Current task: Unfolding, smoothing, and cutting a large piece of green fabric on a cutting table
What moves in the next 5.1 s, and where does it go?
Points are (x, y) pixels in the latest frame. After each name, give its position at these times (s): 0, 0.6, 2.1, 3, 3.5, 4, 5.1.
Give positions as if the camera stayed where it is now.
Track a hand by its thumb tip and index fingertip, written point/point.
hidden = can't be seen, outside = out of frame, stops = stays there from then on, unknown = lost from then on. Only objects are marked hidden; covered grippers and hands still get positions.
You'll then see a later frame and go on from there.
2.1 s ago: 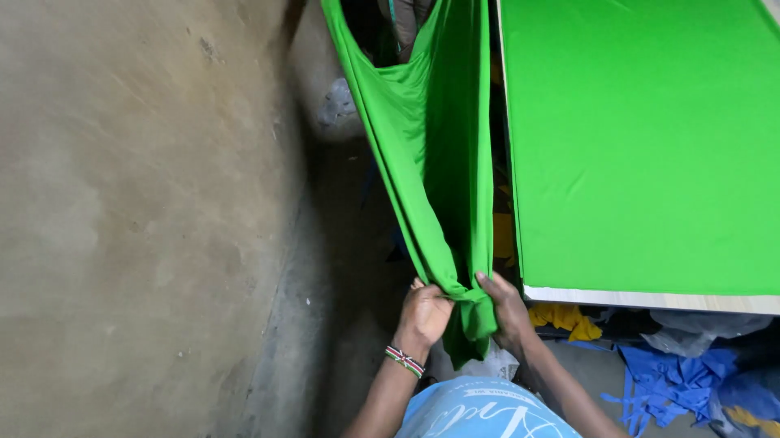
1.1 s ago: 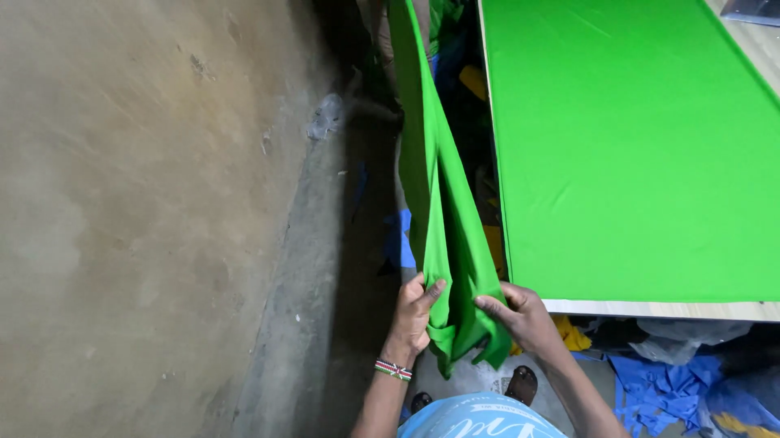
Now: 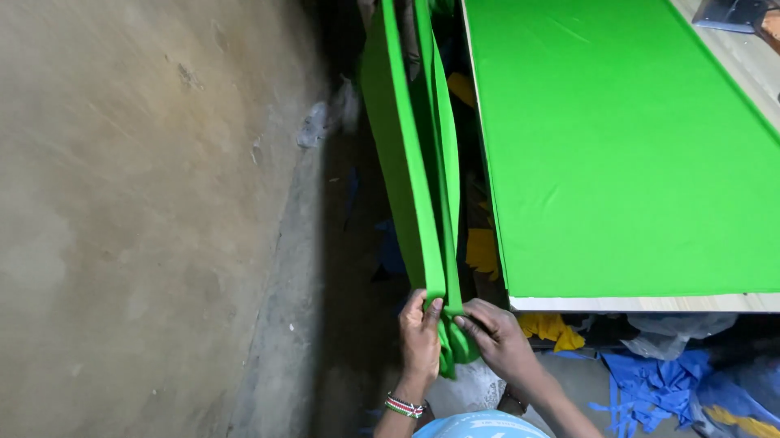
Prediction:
large green fabric sheet: (417, 176) (434, 179) (418, 232) (418, 206) (236, 230) (236, 223) (537, 142)
left hand: (441, 297)/(441, 302) (443, 307)/(449, 307) (430, 338)/(436, 334) (328, 295)/(332, 293) unknown
right hand: (455, 321)/(456, 326) (456, 330)/(460, 329) (439, 360)/(446, 363) (430, 309)/(434, 321) (431, 363)/(421, 362) (481, 348)/(481, 355) (763, 265)/(763, 273)

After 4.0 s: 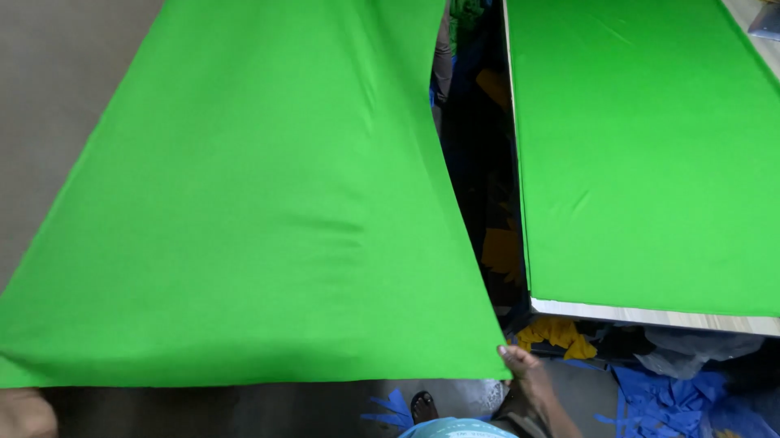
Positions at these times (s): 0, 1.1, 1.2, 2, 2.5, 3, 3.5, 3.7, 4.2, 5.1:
large green fabric sheet: (268, 201) (597, 142) outside outside outside outside outside outside (771, 172) outside
right hand: (501, 348)/(500, 356) outside outside outside outside outside outside outside outside outside

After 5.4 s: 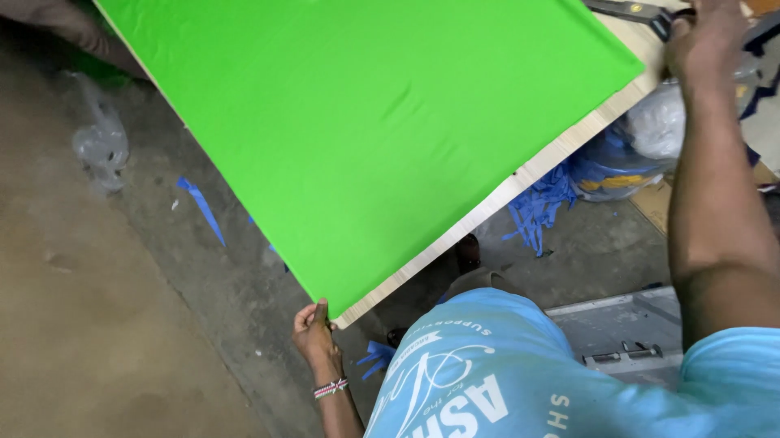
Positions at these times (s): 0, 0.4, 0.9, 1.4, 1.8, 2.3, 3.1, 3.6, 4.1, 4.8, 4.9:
large green fabric sheet: (360, 103) (391, 150) (322, 56) stops
black-handled tailor's scissors: (656, 17) hidden hidden hidden hidden hidden hidden hidden (487, 279) stops
left hand: (321, 301)/(316, 307) (326, 290)/(321, 298) (324, 281)/(314, 292) (326, 283)/(318, 275) (327, 284)/(318, 279) (330, 281)/(321, 276) (332, 278)/(329, 271) (330, 278)/(329, 271) (332, 276)/(322, 276) stops

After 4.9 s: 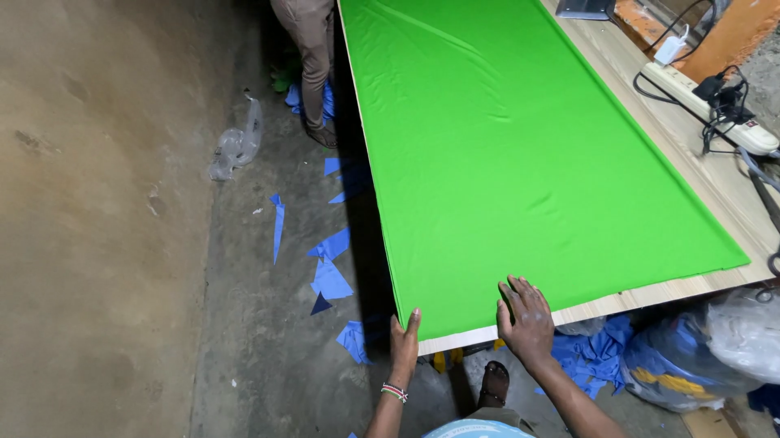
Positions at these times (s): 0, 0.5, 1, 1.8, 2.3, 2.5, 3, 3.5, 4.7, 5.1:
left hand: (416, 312)/(394, 314) (415, 311)/(400, 310) (415, 311)/(407, 308) (415, 310)/(408, 308) (414, 312)/(395, 312) (415, 311)/(402, 310) (414, 310)/(406, 309) stops
right hand: (502, 302)/(501, 284) (502, 302)/(501, 285) (502, 302)/(501, 285) (502, 301)/(501, 285) (502, 302)/(500, 285) (501, 302)/(500, 285) (501, 302)/(500, 285) (501, 302)/(500, 285) (410, 308)/(406, 295) (423, 328)/(417, 315)

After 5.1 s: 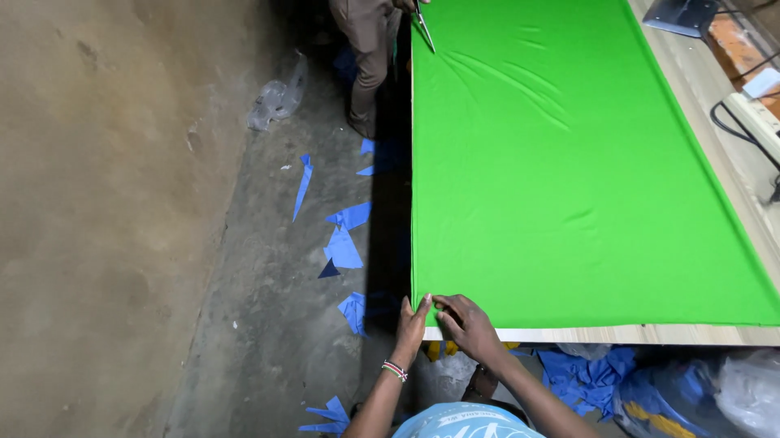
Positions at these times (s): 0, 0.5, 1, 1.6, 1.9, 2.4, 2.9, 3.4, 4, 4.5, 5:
left hand: (428, 296)/(425, 295) (420, 296)/(403, 296) (414, 303)/(405, 298) (420, 301)/(403, 295) (422, 299)/(415, 291) (421, 298)/(423, 296) (426, 297)/(408, 294) stops
right hand: (438, 314)/(434, 300) (621, 263)/(627, 251) (744, 313)/(755, 301) (746, 313)/(754, 300) (747, 317)/(757, 305) (666, 334)/(688, 325) stops

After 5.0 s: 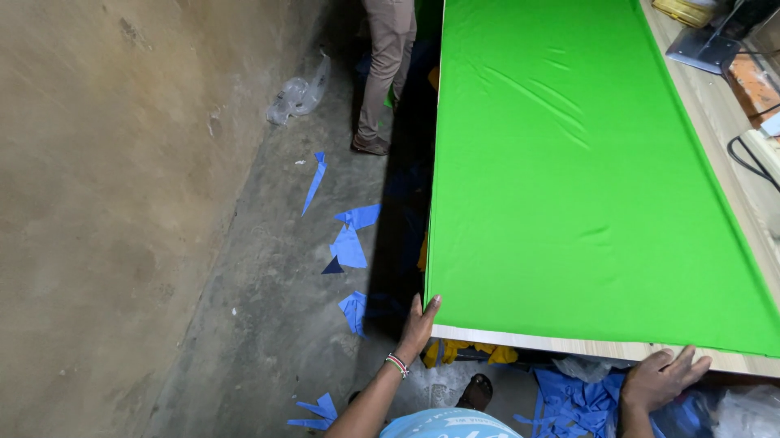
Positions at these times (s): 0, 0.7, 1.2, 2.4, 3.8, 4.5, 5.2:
bunched green fabric length: hidden hidden hidden (391, 19) (493, 91) (364, 281) (363, 287)
left hand: (436, 298)/(417, 294) (437, 298)/(417, 294) (436, 298)/(432, 291) (417, 296)/(412, 289) (368, 345)/(373, 340) (376, 336)/(379, 331) (295, 407)/(311, 372)
right hand: (672, 354)/(693, 349) (672, 353)/(692, 349) (672, 355)/(692, 349) (677, 359)/(695, 360) (523, 120)/(515, 112) outside (420, 229)/(405, 229)

